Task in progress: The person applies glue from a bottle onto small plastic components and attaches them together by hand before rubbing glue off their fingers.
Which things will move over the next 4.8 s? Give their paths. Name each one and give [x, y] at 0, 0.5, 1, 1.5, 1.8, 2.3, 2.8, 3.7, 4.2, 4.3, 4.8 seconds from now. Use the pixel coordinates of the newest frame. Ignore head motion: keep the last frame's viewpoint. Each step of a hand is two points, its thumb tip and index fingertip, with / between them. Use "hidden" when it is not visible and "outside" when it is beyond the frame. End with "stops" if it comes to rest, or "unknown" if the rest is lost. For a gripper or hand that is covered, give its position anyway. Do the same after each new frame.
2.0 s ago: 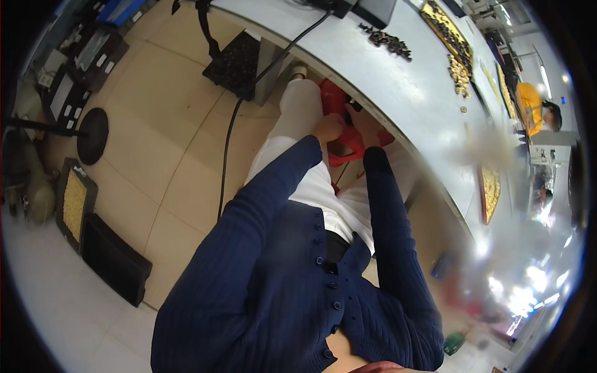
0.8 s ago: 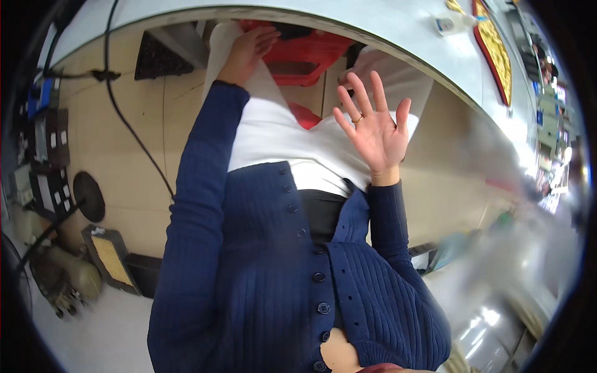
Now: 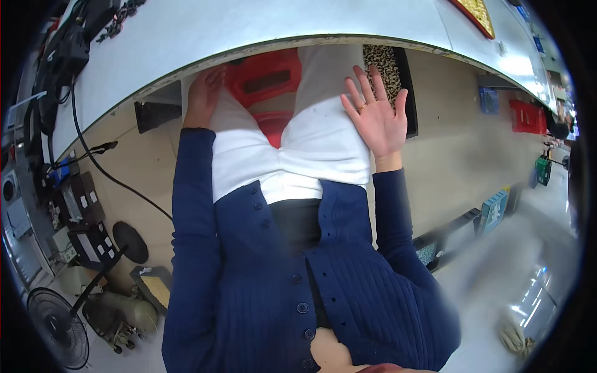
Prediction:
left hand: [207, 69]/[216, 63] [208, 68]/[217, 63] [232, 83]/[232, 77] [298, 126]/[297, 119] [298, 124]/[297, 118] [297, 134]/[297, 125] [282, 98]/[280, 87] [257, 140]/[256, 143] outside [327, 217]/[330, 207] [310, 104]/[303, 104]
right hand: [407, 90]/[372, 66] [402, 76]/[364, 49] [317, 70]/[275, 68] [306, 75]/[292, 68] [306, 82]/[288, 77] [322, 74]/[300, 69] [305, 56]/[280, 53] [307, 45]/[274, 41] [308, 45]/[274, 42] [299, 45]/[266, 43] [292, 45]/[266, 42]

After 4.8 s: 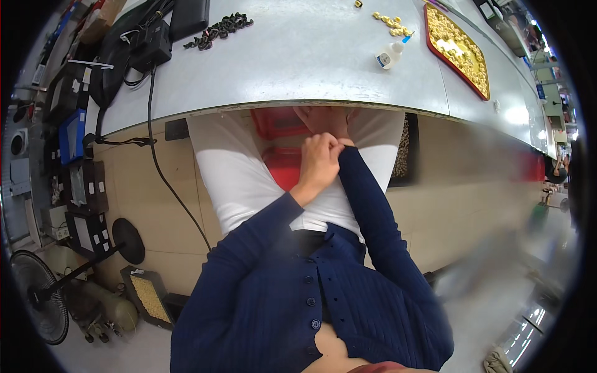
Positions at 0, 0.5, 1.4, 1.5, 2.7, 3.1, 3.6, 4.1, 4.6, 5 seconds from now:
left hand: [339, 147]/[333, 147] [298, 125]/[303, 127] [338, 160]/[348, 153] [344, 167]/[355, 158] [320, 142]/[329, 143] [340, 146]/[342, 146] [335, 142]/[340, 141] [329, 145]/[347, 143] [344, 174]/[357, 152] [345, 186]/[355, 167]
right hand: [331, 97]/[311, 90] [321, 103]/[303, 97] [327, 100]/[309, 92] [317, 100]/[297, 93] [313, 105]/[321, 92] [318, 100]/[320, 90] [314, 99]/[325, 87] [308, 92]/[304, 79] [333, 98]/[302, 92] [342, 107]/[303, 107]

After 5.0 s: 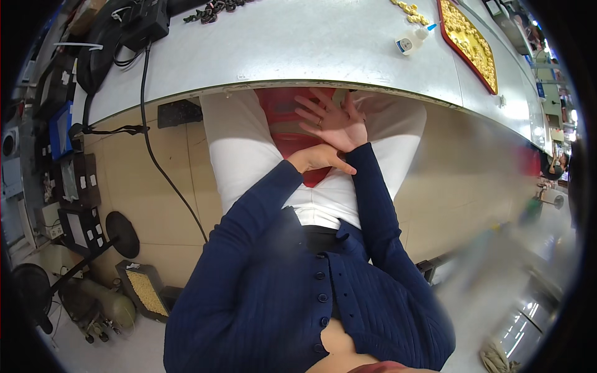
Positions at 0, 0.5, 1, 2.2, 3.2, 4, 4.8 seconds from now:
left hand: [353, 174]/[362, 154] [347, 162]/[358, 153] [354, 145]/[365, 141] [343, 120]/[353, 119] [354, 139]/[353, 131] [328, 99]/[368, 118] unknown
right hand: [352, 91]/[309, 90] [376, 115]/[323, 102] unknown

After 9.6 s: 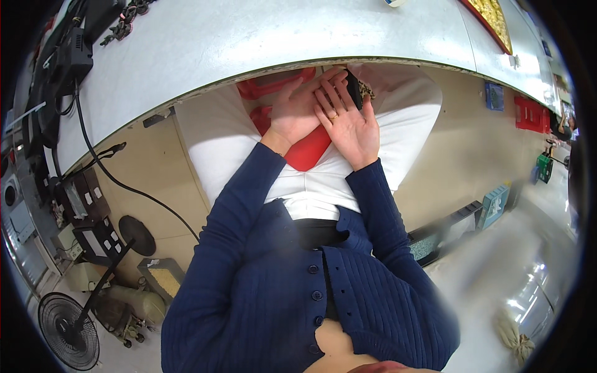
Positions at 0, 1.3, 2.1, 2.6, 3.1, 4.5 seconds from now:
left hand: [297, 75]/[337, 71] [301, 86]/[300, 72] [317, 97]/[320, 88] [319, 96]/[321, 93] [274, 74]/[296, 66] [273, 73]/[298, 63]

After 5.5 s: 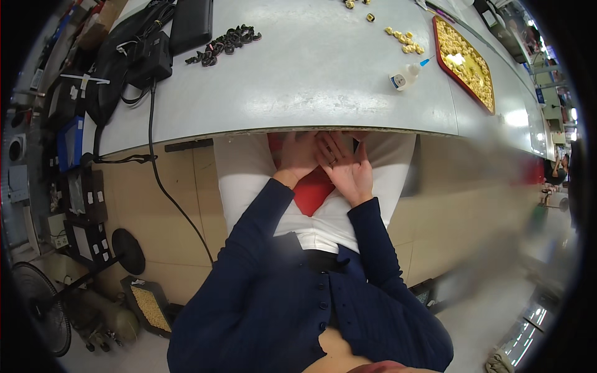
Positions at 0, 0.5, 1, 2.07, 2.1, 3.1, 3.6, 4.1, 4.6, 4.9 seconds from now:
left hand: [308, 129]/[325, 124] [302, 126]/[326, 125] [299, 124]/[328, 122] [297, 123]/[327, 121] [295, 122]/[327, 120] [295, 122]/[328, 122] [293, 124]/[326, 123] [301, 124]/[329, 122] [295, 125]/[327, 124] [315, 130]/[329, 132]
right hand: [362, 141]/[334, 131] [362, 141]/[332, 132] [361, 142]/[332, 132] [365, 141]/[332, 132] [365, 141]/[332, 132] [365, 142]/[333, 131] [366, 142]/[334, 130] [378, 146]/[345, 130] [374, 190]/[366, 165] [384, 223]/[387, 181]

